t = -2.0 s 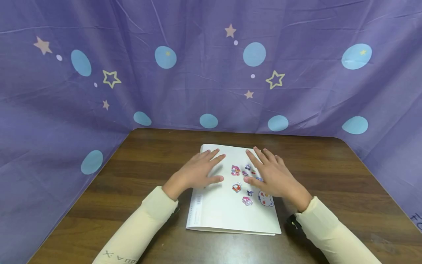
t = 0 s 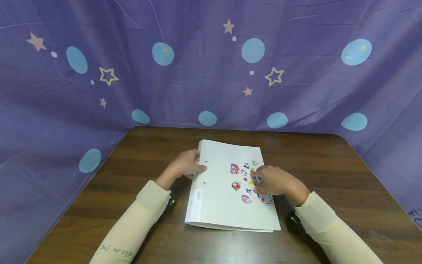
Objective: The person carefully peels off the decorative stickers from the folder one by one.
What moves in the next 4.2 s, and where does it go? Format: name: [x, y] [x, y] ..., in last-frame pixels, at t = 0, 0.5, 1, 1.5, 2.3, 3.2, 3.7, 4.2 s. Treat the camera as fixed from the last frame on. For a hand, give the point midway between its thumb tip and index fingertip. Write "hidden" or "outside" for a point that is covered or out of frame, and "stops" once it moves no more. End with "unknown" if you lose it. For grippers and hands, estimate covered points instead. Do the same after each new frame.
left hand: [198, 161] [200, 157] [204, 154] [203, 155] [202, 153] stops
right hand: [248, 184] [248, 184] [249, 185] [248, 183] [248, 179] [243, 190] [242, 194] [244, 195]

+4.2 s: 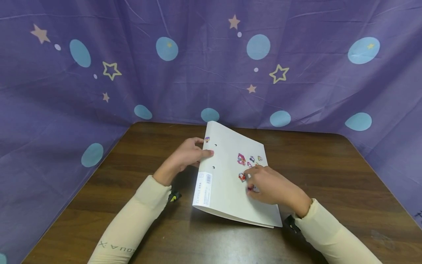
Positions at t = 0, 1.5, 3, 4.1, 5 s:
pink cartoon sticker: [253, 190] [261, 181] hidden hidden hidden
large white cat sticker: [269, 193] [269, 193] [269, 193] [263, 188] [261, 190]
right hand: [247, 193] [261, 180] [269, 180] [260, 189] [257, 189]

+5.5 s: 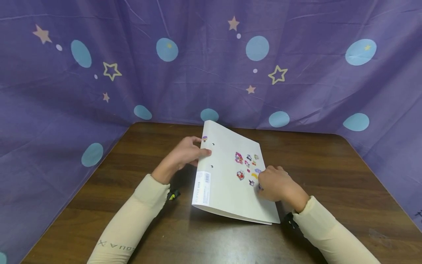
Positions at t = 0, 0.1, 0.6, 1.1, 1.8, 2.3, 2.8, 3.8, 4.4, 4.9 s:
large white cat sticker: [261, 188] [261, 188] [262, 186] [263, 183] [272, 183] [284, 172] [281, 174] hidden [289, 174] [289, 174]
right hand: [259, 189] [259, 188] [257, 186] [264, 187] [276, 180] [285, 172] [282, 172] [260, 177] [248, 182] [247, 183]

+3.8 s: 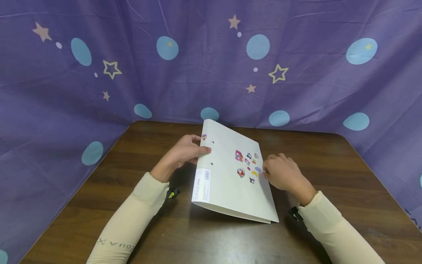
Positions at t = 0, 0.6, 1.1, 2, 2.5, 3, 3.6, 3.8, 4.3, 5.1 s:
right hand: [260, 176] [248, 180] [247, 182] [250, 182] [251, 181] [252, 180] [255, 179] [258, 176] [274, 171] [283, 174]

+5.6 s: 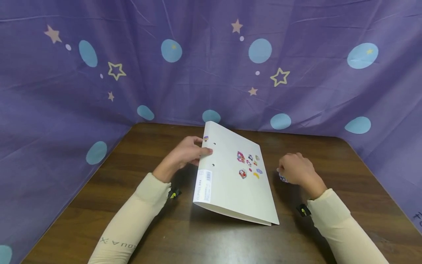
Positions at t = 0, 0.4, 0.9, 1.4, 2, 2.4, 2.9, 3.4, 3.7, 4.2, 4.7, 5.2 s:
round red and green sticker: [243, 174] [243, 174] [243, 174] [243, 174] [241, 175] [241, 175] [241, 174] [241, 174] [243, 173] [245, 172] [257, 167] [274, 168]
right hand: [275, 172] [264, 171] [249, 169] [240, 172] [239, 177] [238, 176] [237, 176] [239, 175] [241, 173] [245, 171] [259, 166] [275, 167]

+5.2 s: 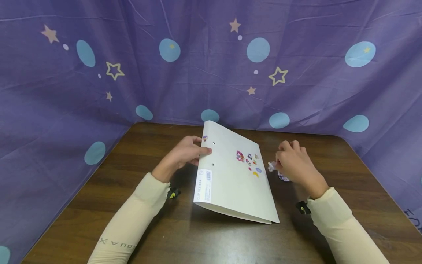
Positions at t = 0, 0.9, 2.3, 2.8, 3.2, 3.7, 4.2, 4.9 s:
round red and green sticker: [272, 166] [278, 190] [278, 190] hidden hidden hidden hidden hidden
right hand: [274, 166] [276, 170] [250, 171] [248, 173] [248, 174] [248, 174] [251, 174] [252, 173]

